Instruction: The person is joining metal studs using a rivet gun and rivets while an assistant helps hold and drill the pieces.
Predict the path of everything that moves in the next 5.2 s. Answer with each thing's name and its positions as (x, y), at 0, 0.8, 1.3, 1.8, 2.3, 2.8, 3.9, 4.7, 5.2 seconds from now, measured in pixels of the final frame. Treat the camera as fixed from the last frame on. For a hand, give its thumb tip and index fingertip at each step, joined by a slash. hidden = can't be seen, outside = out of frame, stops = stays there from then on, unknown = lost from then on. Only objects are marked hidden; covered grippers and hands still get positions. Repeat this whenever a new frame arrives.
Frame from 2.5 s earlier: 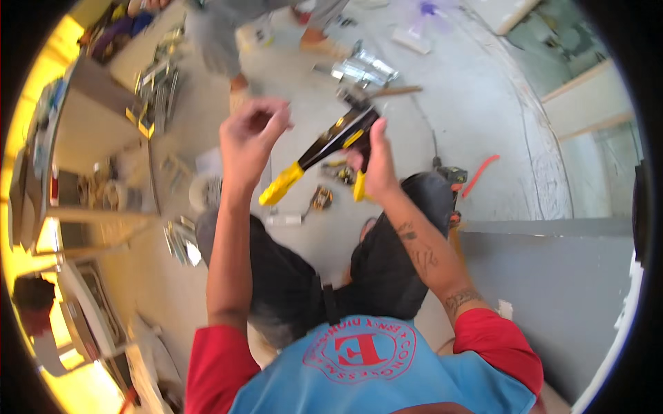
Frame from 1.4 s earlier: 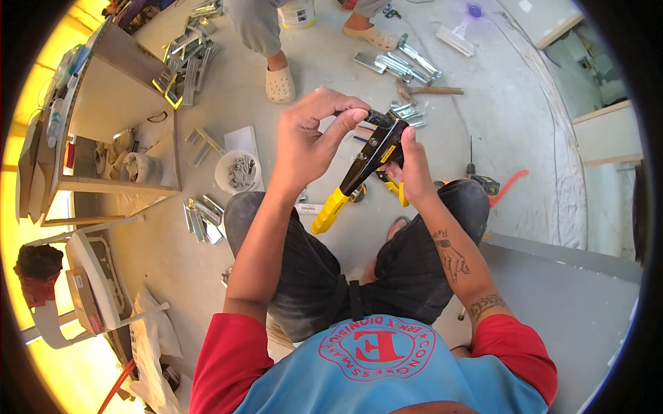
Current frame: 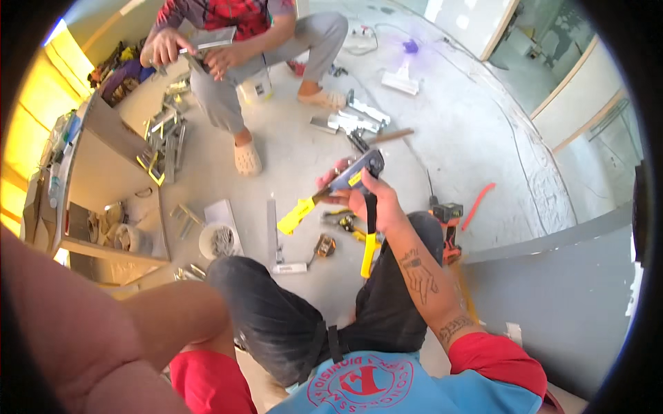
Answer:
black and yellow rivet gun: (347, 181) (345, 178) (348, 177) (371, 174) (349, 182) (343, 187) (330, 196) (335, 198) (330, 199)
silver blind rivet: hidden hidden (344, 130) hidden hidden hidden (309, 152) (312, 149) (306, 153)
right hand: (368, 165)/(340, 161) (364, 167)/(339, 163) (367, 162)/(341, 162) (393, 153)/(368, 159) (345, 171)/(337, 169) (336, 179)/(332, 176) (330, 188)/(325, 183) (344, 187)/(331, 176) (337, 191)/(326, 185)

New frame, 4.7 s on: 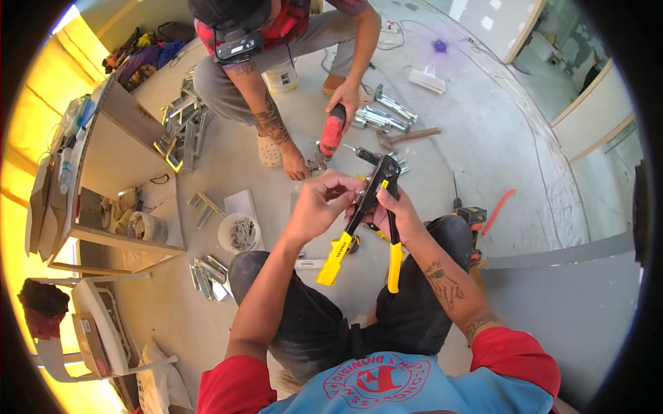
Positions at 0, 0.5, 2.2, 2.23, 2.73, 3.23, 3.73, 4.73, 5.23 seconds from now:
black and yellow rivet gun: (371, 199) (365, 199) (364, 194) (364, 194) (404, 171) (394, 180) (375, 190) (333, 196) (341, 190)
left hand: (357, 189)/(359, 186) (350, 190)/(349, 190) (353, 186)/(353, 186) (353, 185)/(352, 185) (400, 230)/(366, 178) (395, 245)/(366, 182) (390, 217)/(366, 200) (344, 201)/(336, 202) (350, 201)/(337, 201)
right hand: (382, 188)/(366, 175) (373, 191)/(361, 185) (382, 182)/(361, 177) (382, 182)/(362, 177) (427, 155)/(411, 155) (404, 160)/(400, 158) (365, 181)/(365, 190) (327, 187)/(334, 194) (329, 185)/(334, 191)

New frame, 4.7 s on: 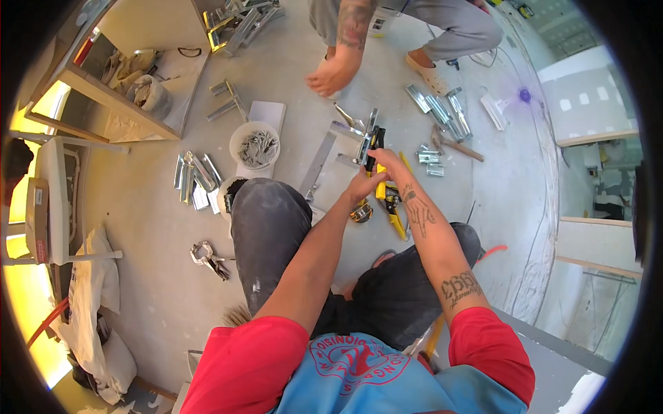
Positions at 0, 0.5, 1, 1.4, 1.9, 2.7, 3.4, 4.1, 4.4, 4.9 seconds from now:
black and yellow rivet gun: (377, 160) (387, 159) (394, 159) (362, 159) (362, 155) (367, 151) (363, 159) (364, 153) (353, 148) (357, 158)
left hand: (393, 174)/(377, 168) (396, 176)/(377, 167) (394, 172)/(389, 175) (367, 174)/(370, 176) (358, 169)/(367, 177) (353, 169)/(358, 181) (363, 184)/(365, 184) (356, 174)/(365, 183) (350, 178)/(344, 183) (359, 175)/(364, 183)
right hand: (373, 148)/(374, 158) (378, 147)/(377, 155) (376, 161)/(373, 152) (355, 152)/(358, 158) (362, 157)/(362, 159) (366, 138)/(359, 138) (355, 154)/(355, 158) (358, 142)/(359, 149) (353, 129)/(353, 135) (346, 155)/(348, 155)

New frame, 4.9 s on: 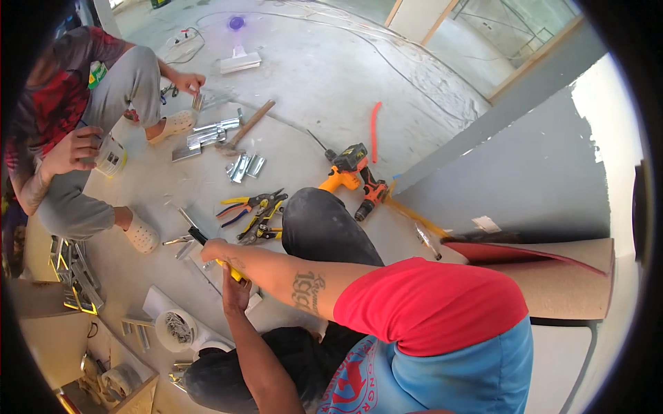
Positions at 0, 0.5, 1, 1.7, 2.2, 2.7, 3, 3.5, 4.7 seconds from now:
black and yellow rivet gun: (212, 250) (213, 245) (206, 235) (213, 242) (219, 239) (219, 227) (222, 239) (227, 242) (189, 180)
left hand: (223, 262)/(237, 254) (230, 264)/(238, 261) (226, 266)/(235, 267) (226, 259)/(240, 255) (232, 264)/(240, 262) (232, 259)/(239, 265) (232, 251)/(247, 251) (249, 257)/(250, 258) (204, 234)/(186, 237)
right hand: (208, 258)/(210, 253) (212, 250)/(215, 248) (186, 229)/(196, 238) (204, 248)/(212, 243) (213, 249)/(219, 249) (184, 233)/(195, 231) (208, 246)/(218, 241) (213, 248)/(226, 246) (207, 188)/(215, 182)

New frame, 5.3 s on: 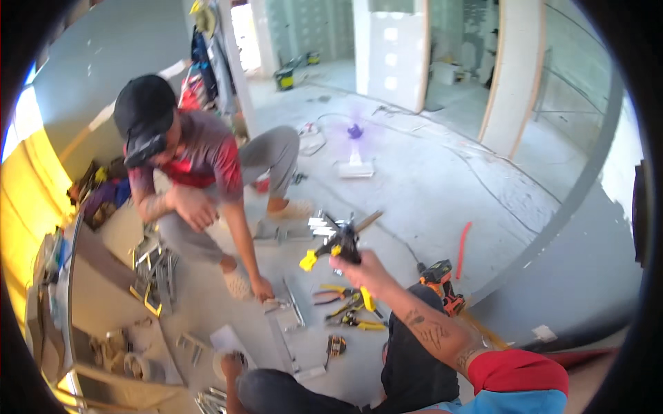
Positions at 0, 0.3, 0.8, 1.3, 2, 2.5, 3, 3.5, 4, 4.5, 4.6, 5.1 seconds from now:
black and yellow rivet gun: (338, 244) (326, 261) (324, 256) (305, 277) (302, 287) (306, 279) (308, 287) (313, 300) (312, 299) (313, 299) (310, 301) (306, 296)
silver blind rivet: hidden hidden hidden (253, 290) (258, 282) (263, 278) (265, 269) (270, 279) (277, 282) (275, 275) (275, 274) (273, 268)
left hand: (235, 351)/(229, 351) (230, 352)/(228, 353) (182, 306)/(182, 308) (244, 282)/(248, 281) (247, 278)/(253, 275) (256, 279)/(259, 275) (261, 272)/(263, 270) (258, 276)/(267, 275) (264, 275)/(272, 273) (276, 274)/(272, 261) (255, 282)/(240, 263) outside/(163, 387)
right hand: (329, 257)/(344, 268) (320, 272)/(328, 283) (315, 265)/(330, 281) (296, 283)/(313, 299) (290, 294)/(309, 306) (301, 275)/(304, 290) (301, 276)/(317, 290) (307, 268)/(323, 291) (302, 275)/(319, 292) stops

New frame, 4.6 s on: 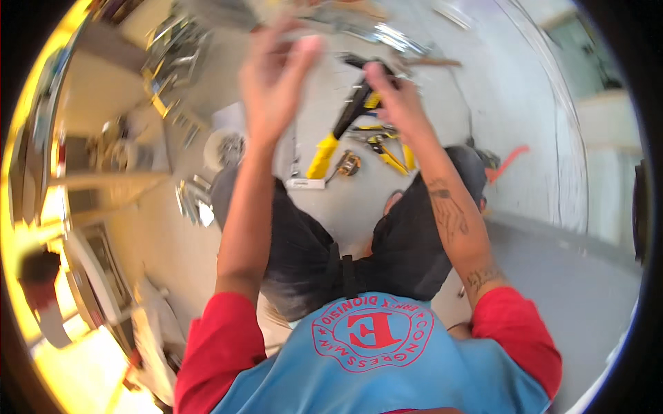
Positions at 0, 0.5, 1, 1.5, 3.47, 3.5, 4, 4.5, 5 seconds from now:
black and yellow rivet gun: (358, 101) (358, 93) (356, 88) (369, 81) (342, 112) (343, 110) (342, 106) (349, 103) (344, 106)
right hand: (363, 65)/(367, 93) (367, 59)/(375, 91) (387, 53)/(387, 87) (409, 49)/(384, 74) (329, 127)/(328, 111) (331, 125)/(331, 109) (335, 126)/(332, 108) (340, 117)/(340, 102) (337, 117)/(339, 97)

